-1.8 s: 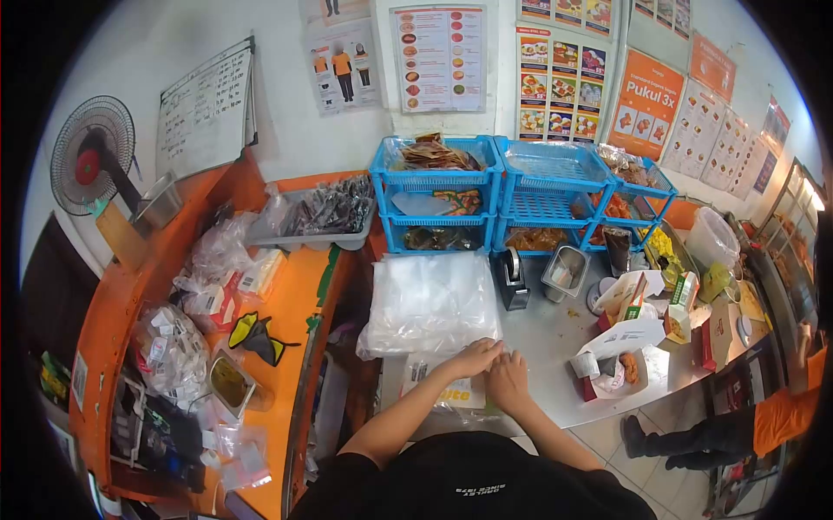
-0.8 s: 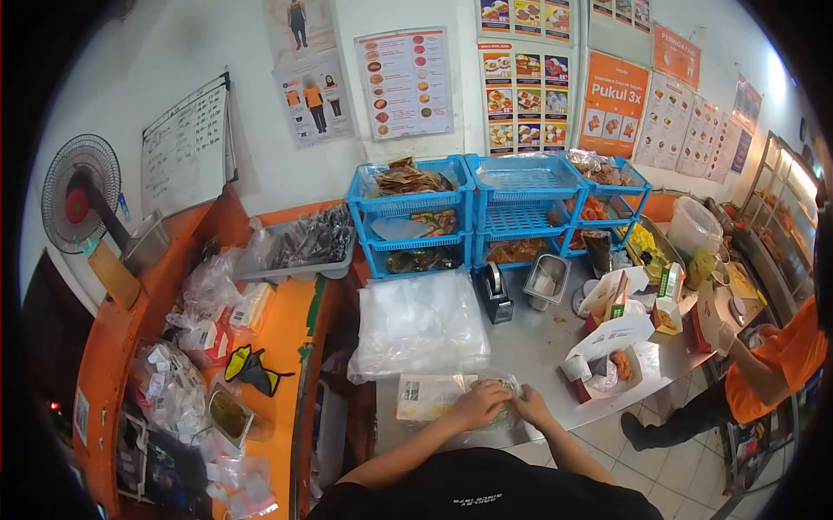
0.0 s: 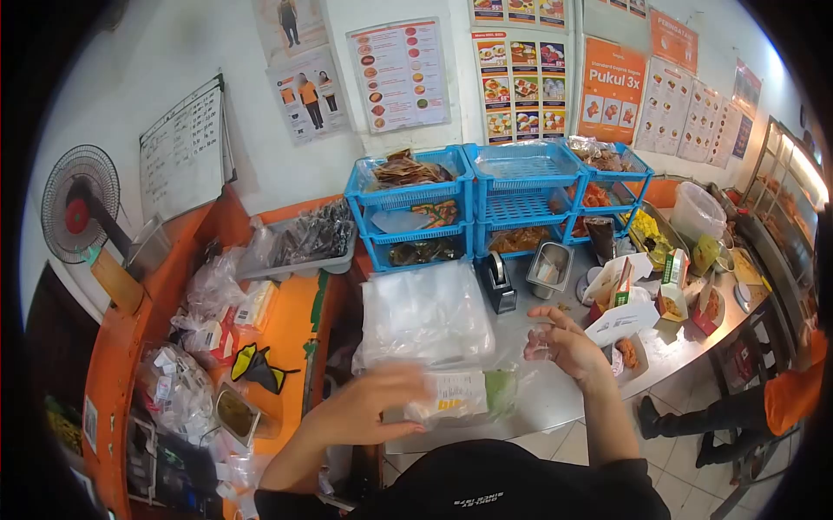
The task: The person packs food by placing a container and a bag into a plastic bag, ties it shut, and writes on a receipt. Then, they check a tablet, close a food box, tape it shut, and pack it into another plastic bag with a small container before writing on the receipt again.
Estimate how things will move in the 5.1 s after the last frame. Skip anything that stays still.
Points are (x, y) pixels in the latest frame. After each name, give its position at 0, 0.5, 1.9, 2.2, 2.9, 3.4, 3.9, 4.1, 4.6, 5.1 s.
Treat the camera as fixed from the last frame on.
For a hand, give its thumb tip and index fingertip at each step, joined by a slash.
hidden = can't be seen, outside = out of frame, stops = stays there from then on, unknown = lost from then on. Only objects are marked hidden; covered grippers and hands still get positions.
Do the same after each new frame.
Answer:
clear plastic carrier bag: (466, 390) (465, 393) (490, 387) (501, 380) (493, 395) (468, 364) (464, 357) stops
green drink cup: (501, 391) (511, 396) (543, 383) (538, 385) (536, 381) (499, 367) hidden hidden hidden hidden
white "bite" food box with receipt: (449, 394) (452, 397) (469, 413) (468, 414) (465, 417) (458, 382) (451, 375) stops
left hand: (425, 449)/(431, 418) (409, 377)/(408, 354) (443, 372)/(445, 359) (470, 431)/(489, 390) (472, 385)/(474, 371) (387, 332)/(397, 325) (280, 263)/(280, 263) (277, 259)/(276, 256) (274, 255)/(273, 255) (294, 310)/(301, 312)
right hand: (542, 333)/(532, 310) (527, 339)/(534, 299) (469, 385)/(477, 379) (462, 392)/(468, 384) (464, 380)/(471, 369) (563, 312)/(565, 302) (539, 282)/(541, 290) (527, 285)/(530, 290) (498, 291)/(508, 294) (310, 317)/(325, 289)

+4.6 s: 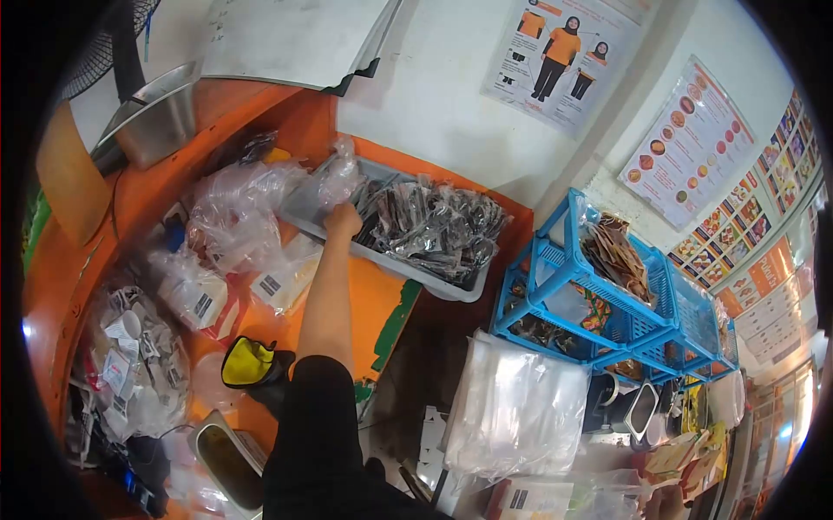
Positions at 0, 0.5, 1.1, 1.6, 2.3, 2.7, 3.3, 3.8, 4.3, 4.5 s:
wrapped black straw: hidden hidden (180, 458) outside outside (130, 519) (135, 467) (209, 320) (214, 270) (216, 256)
left hand: (353, 214)/(350, 210) (432, 428)/(441, 430) unknown
right hand: (661, 492)/(660, 492) outside/(569, 490) (201, 496)/(215, 490) outside/(144, 519) outside outside/(160, 517) (174, 477)/(174, 473) (235, 353)/(229, 339) (254, 253)/(254, 244) (232, 257)/(230, 248)

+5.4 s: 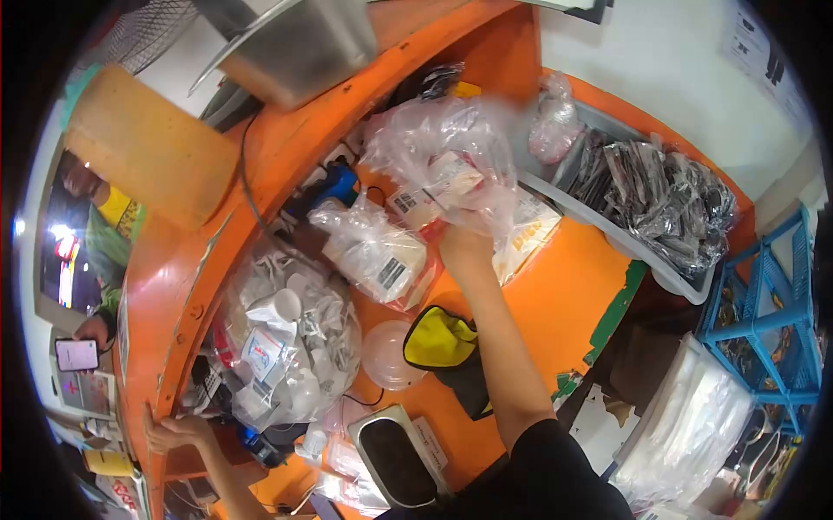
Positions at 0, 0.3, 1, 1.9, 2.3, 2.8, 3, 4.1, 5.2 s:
left hand: (160, 417)/(145, 399) (168, 400)/(154, 393) outside outside outside outside outside outside outside
right hand: (452, 227)/(448, 218) (407, 436)/(382, 423) outside outside outside outside outside outside outside

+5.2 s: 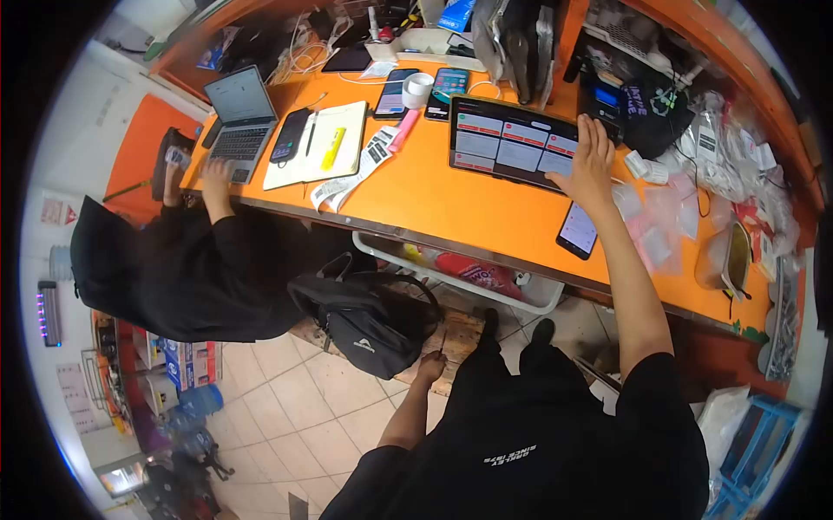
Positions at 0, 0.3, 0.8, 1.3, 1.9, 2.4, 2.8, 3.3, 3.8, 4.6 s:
wrapped black straw: (441, 346) (443, 346) (443, 343) (440, 340) (440, 338) (444, 338) (442, 338) (445, 336) (444, 338) (501, 328)
left hand: (444, 354)/(441, 356) (446, 353)/(445, 356) (446, 352)/(444, 357) (442, 351)/(443, 356) (442, 351)/(443, 355) (445, 349)/(445, 353) (444, 351)/(445, 356) (446, 349)/(445, 354) (445, 350)/(445, 355) (500, 332)/(500, 341)
right hand: (552, 169)/(582, 113) (553, 166)/(578, 114) (556, 158)/(581, 112) (523, 123)/(542, 102) (557, 134)/(577, 111) (569, 142)/(595, 111) (566, 163)/(603, 114) (577, 146)/(592, 120) (578, 144)/(591, 118) unknown

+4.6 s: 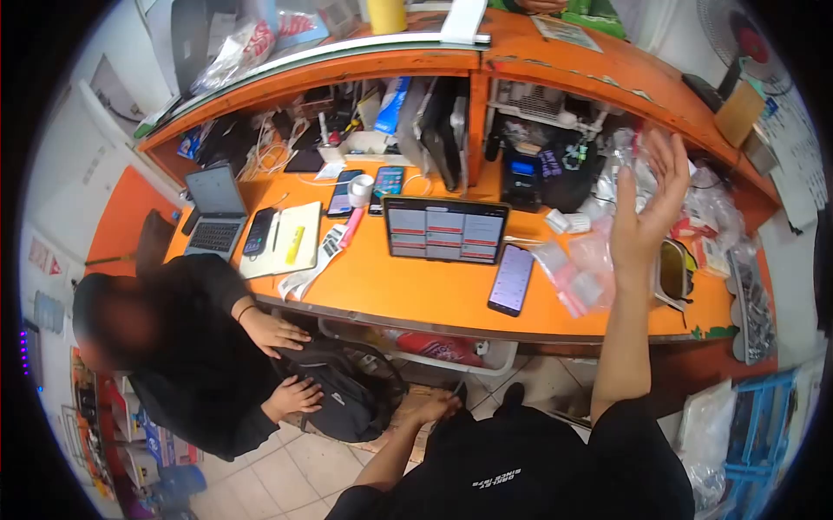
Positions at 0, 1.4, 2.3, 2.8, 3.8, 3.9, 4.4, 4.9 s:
clear plastic carrier bag: hidden (711, 497) (717, 493) (713, 490) (694, 495) (707, 499) (711, 482) (724, 479)
green drink cup: hidden outside outside outside outside outside (709, 511) (686, 509)
white "bite" food box with receipt: hidden (714, 507) (710, 494) (708, 495) (691, 488) (705, 491) (711, 468) (714, 483)
wrapped black straw: (457, 390) hidden (722, 499) hidden hidden hidden hidden hidden
left hand: (456, 394)/(458, 402) (747, 459)/(745, 459) (747, 461)/(749, 458) (745, 467)/(748, 467) (744, 455)/(734, 461) (742, 467)/(736, 469) (732, 466)/(740, 463) (723, 470)/(740, 460)
right hand: (614, 171)/(667, 143) (737, 511)/(740, 506) (715, 514)/(713, 514) (718, 490)/(715, 490) outside outside (728, 488)/(720, 489) (726, 476)/(730, 470)

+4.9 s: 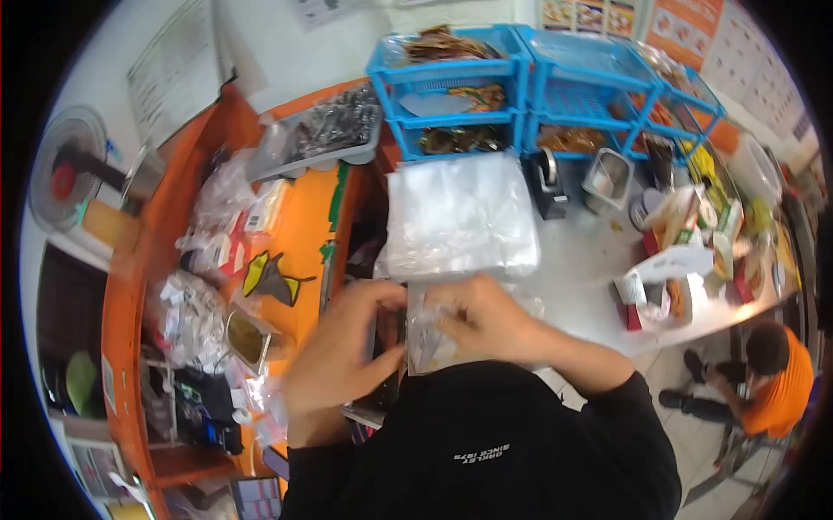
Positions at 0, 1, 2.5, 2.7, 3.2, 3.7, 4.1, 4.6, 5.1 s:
clear plastic carrier bag: (436, 331) (485, 328) (460, 286) (469, 304) (471, 317) (469, 311) (495, 313) (476, 313) (486, 315)
green drink cup: (502, 360) (528, 321) (514, 292) (519, 305) (528, 309) (538, 314) (547, 319) (539, 307) (531, 297)
white "bite" food box with receipt: (442, 348) (474, 332) (456, 295) (463, 310) (468, 316) (473, 321) (483, 337) (469, 330) (466, 344)
left hand: (407, 353)/(406, 292) (499, 324)/(500, 313) (444, 283)/(442, 268) (464, 302)/(462, 287) (458, 292)/(460, 276) (446, 283)/(444, 265) (479, 311)/(478, 296) (484, 300)/(479, 293) (472, 296)/(477, 292)
right hand: (431, 326)/(428, 305) (534, 207)/(528, 210) (607, 166)/(606, 170) (607, 163)/(605, 167) (485, 295)/(483, 294) (509, 289)/(511, 288) (479, 306)/(485, 298) (487, 300)/(489, 286) (481, 313)/(483, 304)

